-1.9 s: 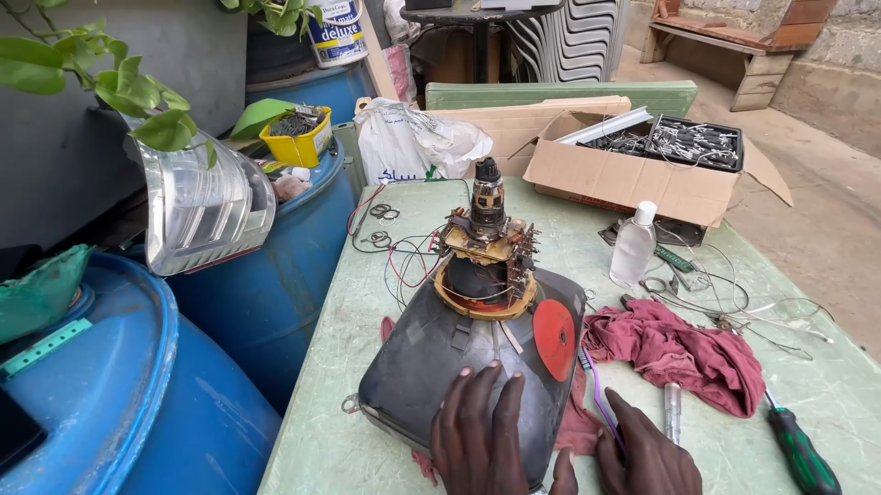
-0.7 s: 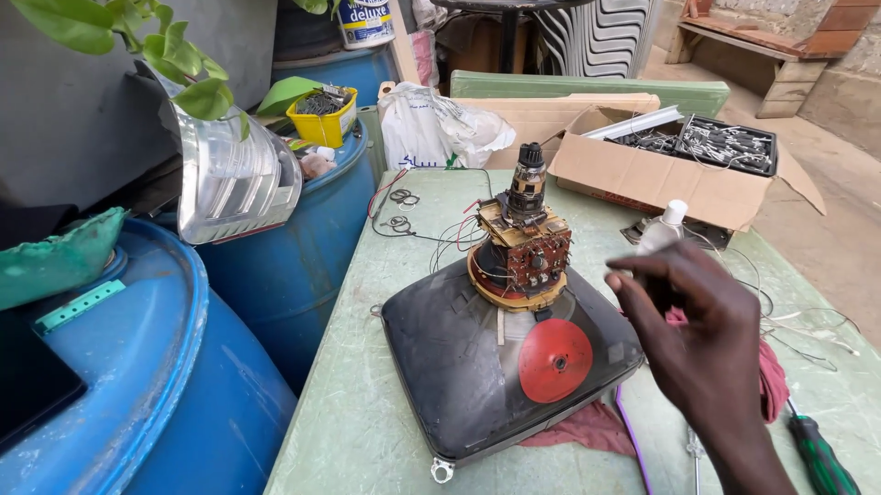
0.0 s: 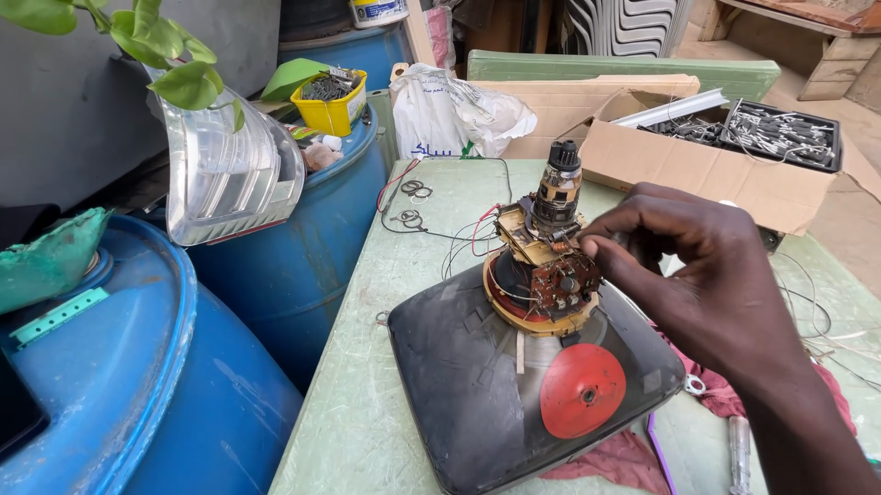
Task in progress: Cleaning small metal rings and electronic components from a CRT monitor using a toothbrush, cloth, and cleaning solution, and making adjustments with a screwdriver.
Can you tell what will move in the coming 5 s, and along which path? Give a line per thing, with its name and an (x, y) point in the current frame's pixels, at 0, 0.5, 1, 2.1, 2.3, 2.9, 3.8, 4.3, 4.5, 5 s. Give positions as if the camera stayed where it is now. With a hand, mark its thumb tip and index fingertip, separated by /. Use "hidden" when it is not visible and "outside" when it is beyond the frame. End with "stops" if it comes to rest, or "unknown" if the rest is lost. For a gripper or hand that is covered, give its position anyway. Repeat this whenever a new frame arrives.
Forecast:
CRT picture tube with yoke: (534, 344) (534, 336) (533, 325) (537, 331) (539, 328) (540, 327) (539, 326) (541, 350) (550, 354) (550, 354)
left hand: (587, 376)/(595, 347) (536, 232)/(548, 157) (541, 239)/(551, 183) (549, 251)/(557, 182) (569, 249)/(583, 201) (558, 257)/(565, 156) (560, 263)/(578, 152) (563, 267)/(559, 161) (563, 287)/(526, 188) (553, 311)/(523, 246)
right hand: (580, 240)/(577, 260) (574, 233)/(573, 240) (577, 234)/(574, 249) (591, 236)/(583, 239) (588, 253)/(555, 250) (587, 274)/(547, 242) (609, 292)/(588, 256) (630, 296)/(622, 302) (606, 289)/(608, 302) (613, 293)/(597, 293)

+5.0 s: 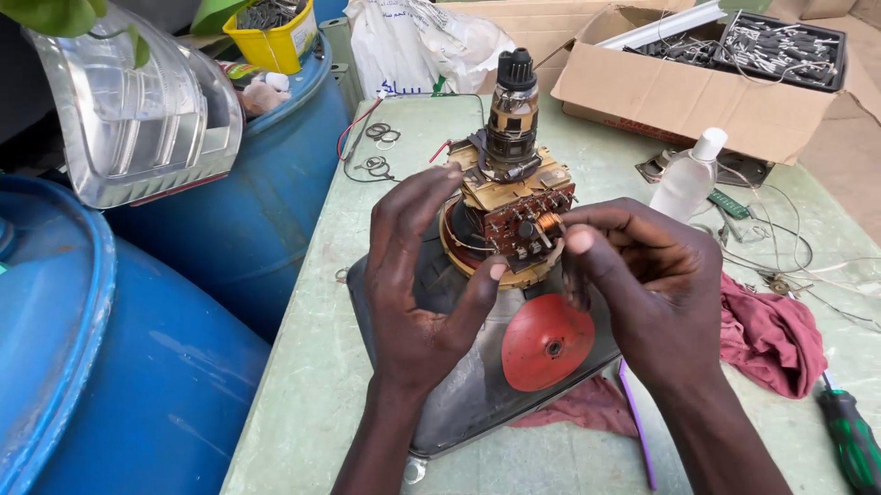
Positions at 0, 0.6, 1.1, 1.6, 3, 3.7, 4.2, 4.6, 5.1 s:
left hand: (493, 254)/(456, 177) (498, 257)/(514, 217) (487, 249)/(487, 215) (489, 251)/(486, 217) (490, 253)/(490, 220) (488, 253)/(488, 220) (489, 253)/(490, 220) (493, 255)/(487, 220) (527, 253)/(526, 244)
right hand: (567, 229)/(552, 230) (521, 244)/(543, 229) (520, 235)/(553, 261) (539, 238)/(545, 246) (552, 240)/(556, 243) (557, 246)/(560, 250) (553, 240)/(559, 239) (558, 242)/(559, 245) (570, 244)/(569, 251)

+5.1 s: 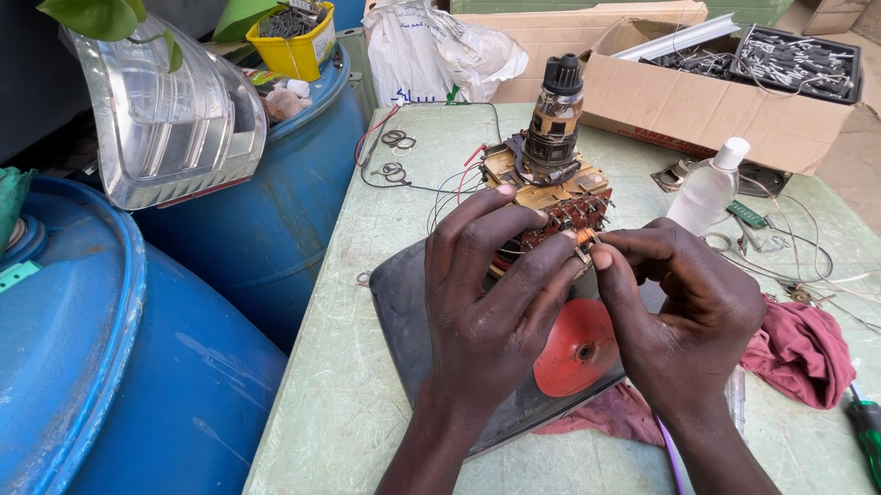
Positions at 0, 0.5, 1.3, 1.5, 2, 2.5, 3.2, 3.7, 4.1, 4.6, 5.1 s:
left hand: (570, 248)/(569, 238) (559, 243)/(567, 230) (568, 244)/(567, 238) (559, 239)/(562, 237) (550, 232)/(541, 202) (557, 227)/(544, 207) (559, 229)/(559, 202) (556, 228)/(560, 204) (557, 235)/(558, 200) (546, 235)/(536, 210) (545, 231)/(543, 214)
right hand: (604, 243)/(603, 249) (607, 240)/(608, 229) (597, 236)/(595, 235) (589, 235)/(591, 229) (578, 223)/(580, 236) (591, 239)/(578, 232) (599, 244)/(582, 229) (595, 245)/(581, 231) (615, 243)/(593, 230) (599, 255)/(578, 230) (595, 260)/(573, 233)

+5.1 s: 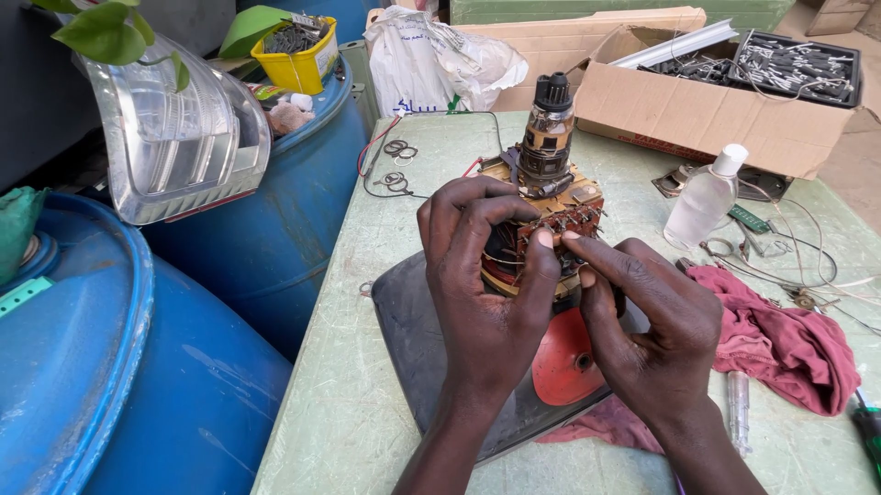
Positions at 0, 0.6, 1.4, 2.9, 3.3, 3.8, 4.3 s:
CRT picture tube with yoke: (524, 316) (522, 313) (504, 318) (518, 313) (523, 310) (541, 317) (537, 317)
left hand: (539, 235)/(537, 218) (535, 236)/(530, 214) (470, 240)/(446, 148) (426, 239)/(405, 269) (411, 226)/(392, 276) (542, 163)/(541, 119) (550, 167)/(551, 110)
right hand: (591, 262)/(568, 237) (588, 267)/(577, 235) (548, 291)/(603, 194) (583, 473)/(636, 358) (588, 465)/(635, 347) (635, 439)/(662, 347) (606, 175)/(598, 150)

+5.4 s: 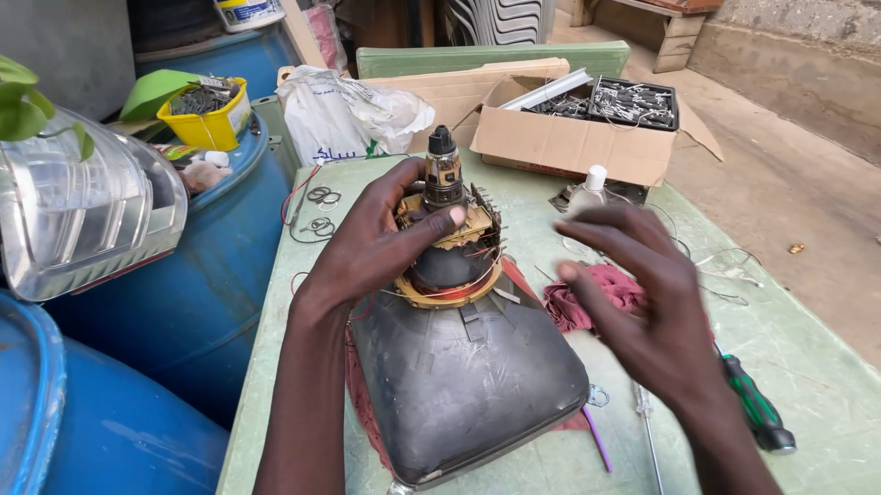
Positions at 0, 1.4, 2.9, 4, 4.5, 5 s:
CRT picture tube with yoke: (461, 337) (468, 344) (477, 351) stops
green and black screwdriver: (741, 385) (801, 367) (798, 376) (785, 385) (768, 382) (755, 380)
crumpled maroon cloth: (595, 297) (595, 297) (595, 297) (579, 278) (115, 333) (292, 409)
left hand: (465, 206)/(469, 178) (485, 237)/(455, 149) (669, 278)/(651, 252) (543, 217)/(539, 156) (54, 225)/outside (291, 381)/(256, 352)
right hand: (563, 267)/(560, 232) (829, 409)/(832, 399) (815, 409)/(820, 405) (805, 422)/(807, 416) unknown

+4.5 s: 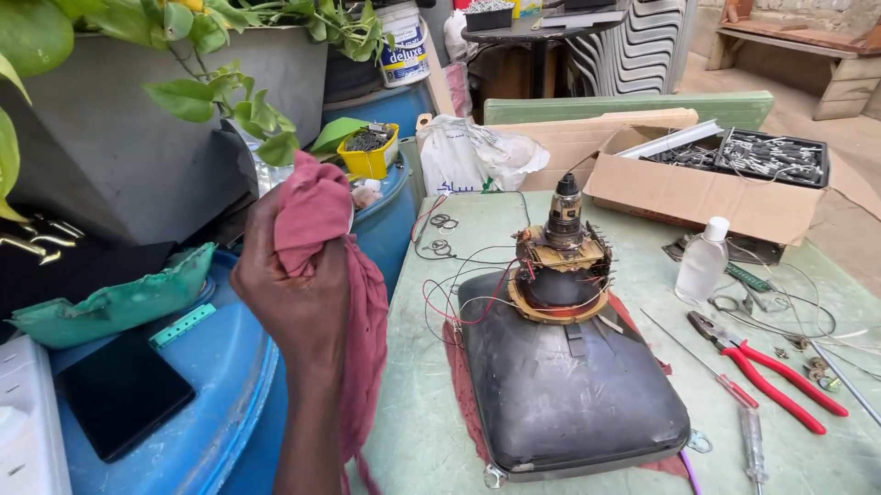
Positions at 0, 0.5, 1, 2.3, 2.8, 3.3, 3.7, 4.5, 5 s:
CRT picture tube with yoke: (567, 351) (567, 351) (567, 351) (567, 351) (567, 351) (560, 341) (557, 342) stops
green and black screwdriver: outside outside outside outside (862, 441) (761, 378) (724, 376) (726, 355) (709, 361)
crumpled maroon cloth: (337, 282) (400, 388) (378, 378) stops
left hand: (338, 209)/(314, 188) (407, 360)/(383, 333) (552, 422)/(562, 407) (795, 305)/(783, 295) (574, 192)/(584, 157) (568, 229)/(559, 201) (561, 232)/(558, 200) (548, 227)/(560, 192) (547, 225)/(556, 187)

